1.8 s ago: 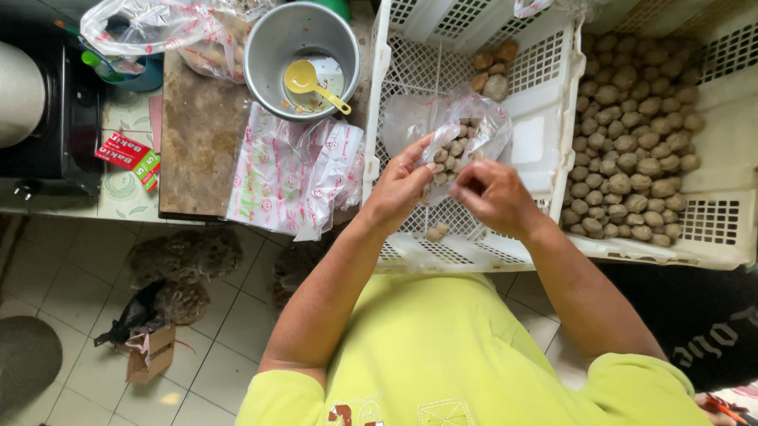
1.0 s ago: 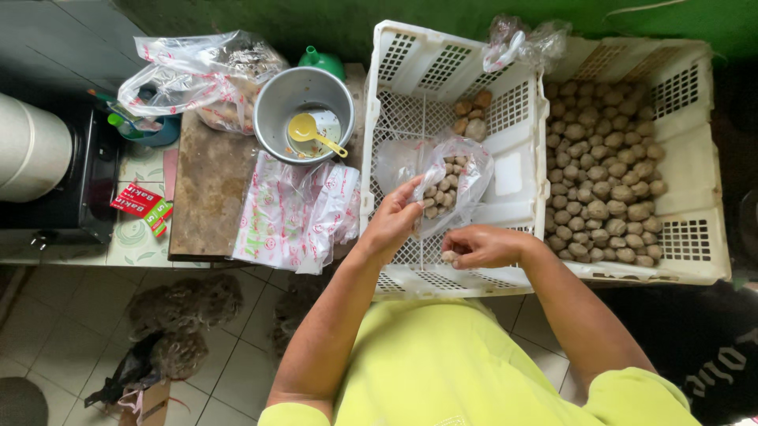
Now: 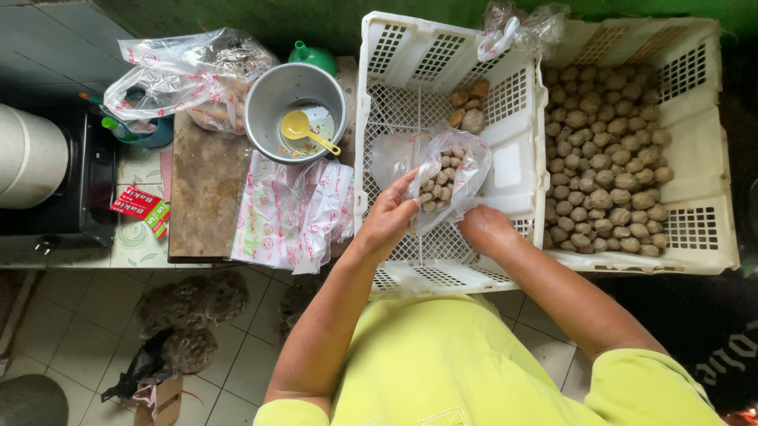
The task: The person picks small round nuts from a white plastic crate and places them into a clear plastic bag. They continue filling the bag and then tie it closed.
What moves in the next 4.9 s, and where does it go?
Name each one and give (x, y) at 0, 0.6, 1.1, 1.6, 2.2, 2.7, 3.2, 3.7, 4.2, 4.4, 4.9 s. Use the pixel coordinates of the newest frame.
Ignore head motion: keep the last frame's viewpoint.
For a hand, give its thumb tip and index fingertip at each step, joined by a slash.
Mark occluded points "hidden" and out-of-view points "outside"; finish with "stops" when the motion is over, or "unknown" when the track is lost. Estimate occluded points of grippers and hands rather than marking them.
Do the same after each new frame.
clear plastic bag of nuts: (443, 178) (443, 176) (430, 182) (451, 241) (453, 258) (452, 242) (442, 238) (455, 231) (466, 225) (461, 238) (473, 217)
left hand: (419, 203)/(429, 168) (420, 201)/(430, 166) (427, 233)/(437, 240) (412, 316)/(420, 317) (412, 301)/(422, 303) (433, 275)/(446, 251) (381, 239)/(390, 221) (409, 247)/(408, 236) (431, 199)/(440, 205) (425, 236)/(435, 219) (440, 195)/(433, 196)
right hand: (464, 224)/(463, 223) (477, 242)/(473, 233) (446, 209)/(458, 197) (479, 189)/(473, 184) (423, 234)/(415, 219) (473, 255)/(465, 236) (508, 287)/(495, 276) (509, 289)/(506, 272) (532, 208)/(532, 194) (533, 236)/(532, 212) (551, 156)/(542, 155)

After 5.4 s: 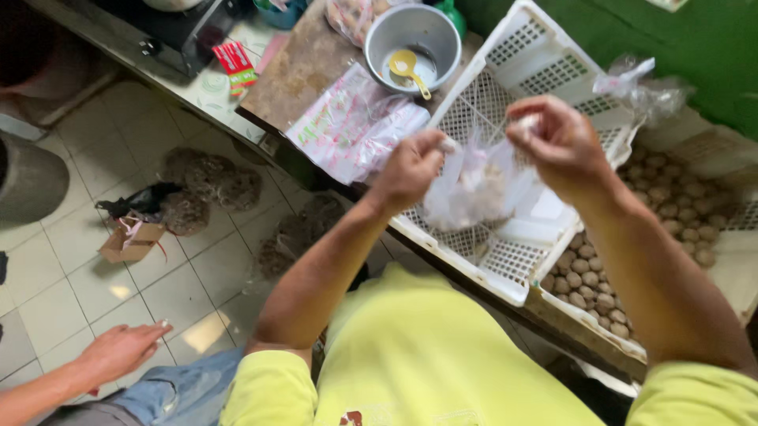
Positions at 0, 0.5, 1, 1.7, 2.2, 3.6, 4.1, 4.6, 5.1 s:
clear plastic bag of nuts: (474, 187) (477, 164) (468, 182) (470, 189) (480, 190) (468, 201) (444, 122) (275, 45) (296, 74)
left hand: (443, 153)/(462, 148) (432, 201)/(442, 177) (425, 238)/(428, 211) (429, 241)/(433, 214) (481, 255)/(486, 254) (492, 230)/(490, 224) outside/(442, 44) outside outside/(290, 6)
right hand: (503, 140)/(503, 120) (484, 243)/(502, 242) (465, 260)/(459, 248) (482, 186)/(490, 160) (545, 149)/(549, 154) (504, 245)/(521, 233) (510, 266)/(531, 258) (519, 269)/(531, 265) (518, 272)/(527, 269)

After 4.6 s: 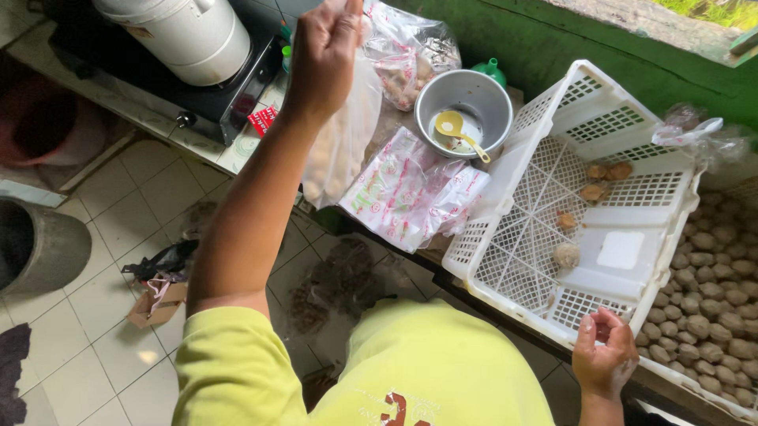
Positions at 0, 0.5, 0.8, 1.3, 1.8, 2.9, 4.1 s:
clear plastic bag of nuts: (341, 130) (342, 142) (298, 151) (264, 232) (356, 163) (345, 164) (341, 181)
left hand: outside/(357, 39) (340, 71)/(336, 81) (239, 107)/(249, 122) (221, 130)/(236, 151) (358, 168)/(374, 157) (321, 187)/(302, 185) (367, 141)/(363, 141)
right hand: (587, 319)/(599, 314) (587, 322)/(594, 318) (571, 316)/(579, 309) (560, 304)/(570, 292) (411, 178)/(407, 160) (372, 76)/(374, 69) (376, 131)/(376, 139)

